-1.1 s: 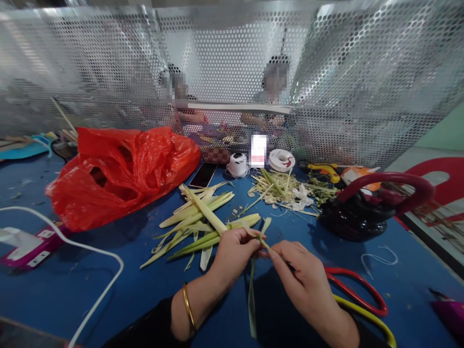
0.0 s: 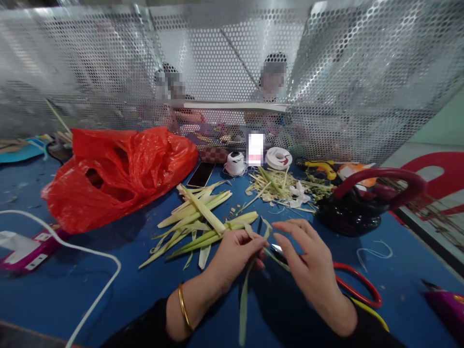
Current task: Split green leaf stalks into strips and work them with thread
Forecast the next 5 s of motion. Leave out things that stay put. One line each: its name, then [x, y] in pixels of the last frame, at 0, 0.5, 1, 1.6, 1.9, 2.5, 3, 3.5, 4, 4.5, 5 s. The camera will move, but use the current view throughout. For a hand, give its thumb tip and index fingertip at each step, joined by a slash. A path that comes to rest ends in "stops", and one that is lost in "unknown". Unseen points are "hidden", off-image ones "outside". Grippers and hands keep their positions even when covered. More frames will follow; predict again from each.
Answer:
knotted green leaf strips: [261, 244] [257, 248] [248, 237] [265, 246] [266, 246] [256, 239] [264, 248] [269, 255] [264, 256] [264, 252] [262, 251]
left hand: [270, 241]/[270, 247] [267, 243]/[268, 254] [255, 226]/[259, 233] [268, 236]/[269, 249] [268, 237]/[266, 247] [257, 236]/[254, 241] [274, 247]/[268, 255] [277, 255]/[274, 260] [267, 253]/[265, 260] stops
right hand: [277, 236]/[272, 230] [267, 260]/[258, 264] [255, 269]/[247, 269] [273, 238]/[272, 243] [267, 233]/[270, 243] [266, 247]/[258, 242] [274, 245]/[264, 247] [267, 241]/[274, 253] [279, 246]/[270, 247] [287, 255]/[284, 253] [292, 222]/[286, 219]

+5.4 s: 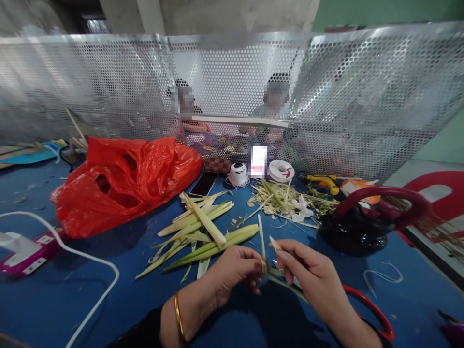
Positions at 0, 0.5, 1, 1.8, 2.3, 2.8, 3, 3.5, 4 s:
knotted green leaf strips: [265, 268] [261, 259] [263, 262] [266, 263] [268, 269] [279, 289] [284, 303] [293, 327] [276, 294]
left hand: [266, 270]/[266, 271] [264, 261]/[262, 263] [265, 264]/[265, 265] [271, 271]/[271, 273] [275, 274]/[271, 279] [270, 291]/[270, 298] [273, 304]/[279, 316] [289, 323]/[306, 344] [285, 276]/[293, 301]
right hand: [278, 251]/[273, 253] [286, 258]/[280, 266] [286, 256]/[277, 262] [273, 260]/[260, 255] [270, 264]/[265, 269] [267, 258]/[268, 263] [269, 252]/[269, 257] [277, 237]/[277, 242] [291, 230]/[286, 224]

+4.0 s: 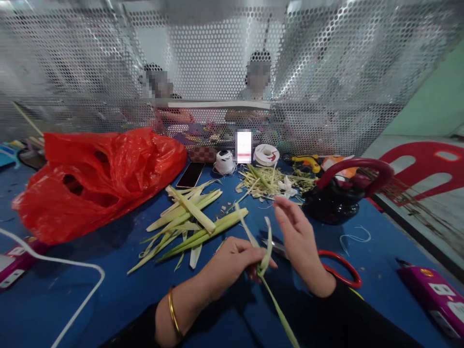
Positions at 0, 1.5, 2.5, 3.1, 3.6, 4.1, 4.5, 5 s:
knotted green leaf strips: [262, 268] [263, 248] [266, 250] [265, 248] [259, 240] [260, 235] [266, 229] [260, 233]
left hand: [269, 251]/[277, 271] [256, 239]/[255, 248] [265, 242]/[258, 251] [266, 241]/[257, 249] [253, 229]/[249, 240] [252, 226]/[246, 236] [228, 214]/[222, 203] [255, 243]/[256, 225]
right hand: [274, 210]/[270, 205] [261, 226]/[266, 242] [268, 221]/[274, 239] [267, 219]/[271, 237] [248, 244]/[257, 244] [257, 231]/[260, 238] [261, 226]/[268, 235] [258, 231]/[260, 239]

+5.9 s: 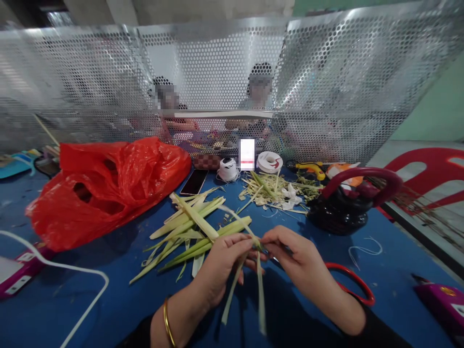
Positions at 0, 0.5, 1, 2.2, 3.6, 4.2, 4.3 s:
knotted green leaf strips: [257, 243] [243, 240] [240, 235] [254, 251] [263, 265] [264, 258] [270, 250]
left hand: [258, 239]/[263, 245] [253, 236]/[251, 239] [249, 232]/[247, 239] [258, 239]/[262, 253] [271, 270]/[275, 284] [273, 276]/[279, 286] [277, 260]/[282, 268]
right hand: [267, 243]/[263, 250] [260, 259]/[263, 265] [263, 268]/[274, 289] [265, 236]/[261, 239] [257, 252]/[260, 263] [261, 245]/[262, 259] [263, 230]/[265, 242]

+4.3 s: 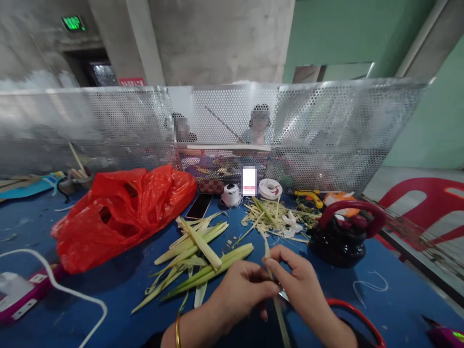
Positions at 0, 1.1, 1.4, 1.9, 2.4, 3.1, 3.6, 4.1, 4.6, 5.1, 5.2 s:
knotted green leaf strips: [272, 277] [262, 241] [254, 224] [257, 225] [258, 229] [253, 225] [254, 226] [251, 228] [259, 234] [262, 243] [265, 249]
left hand: [279, 288]/[284, 297] [265, 237]/[265, 248] [257, 220]/[259, 229] [262, 225]/[258, 223] [264, 226]/[264, 226] [257, 219]/[259, 224] [258, 222]/[255, 221] [256, 224]/[255, 223] [260, 225]/[266, 235] [270, 239]/[271, 249] [273, 243]/[274, 257]
right hand: [265, 257]/[268, 269] [271, 228]/[267, 235] [277, 238]/[269, 230] [256, 246]/[258, 248] [257, 248]/[249, 248] [260, 252]/[256, 259] [260, 239]/[264, 245] [259, 247]/[263, 264] [269, 222]/[268, 230] [269, 234]/[279, 253] [270, 232]/[270, 239]

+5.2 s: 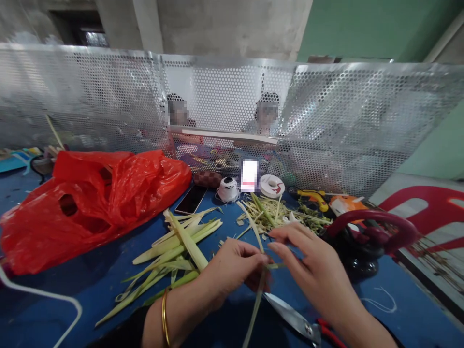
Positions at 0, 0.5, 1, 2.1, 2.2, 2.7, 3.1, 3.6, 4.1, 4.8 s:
knotted green leaf strips: [265, 265] [271, 272] [270, 271] [252, 231] [253, 233] [249, 234] [264, 251] [265, 251] [264, 250] [257, 235]
left hand: [277, 258]/[276, 277] [284, 280]/[284, 290] [280, 264]/[282, 284] [254, 230]/[255, 232] [255, 233]/[254, 231] [255, 234]/[254, 233] [269, 251]/[269, 256] [269, 253]/[273, 257] [270, 251]/[270, 258] [264, 238]/[262, 235]
right hand: [273, 245]/[272, 252] [263, 248]/[267, 260] [265, 240]/[263, 252] [262, 245]/[269, 262] [258, 248]/[267, 269] [260, 246]/[263, 265] [268, 235]/[271, 251] [268, 234]/[271, 249] [266, 233]/[270, 247] [251, 252]/[254, 267]

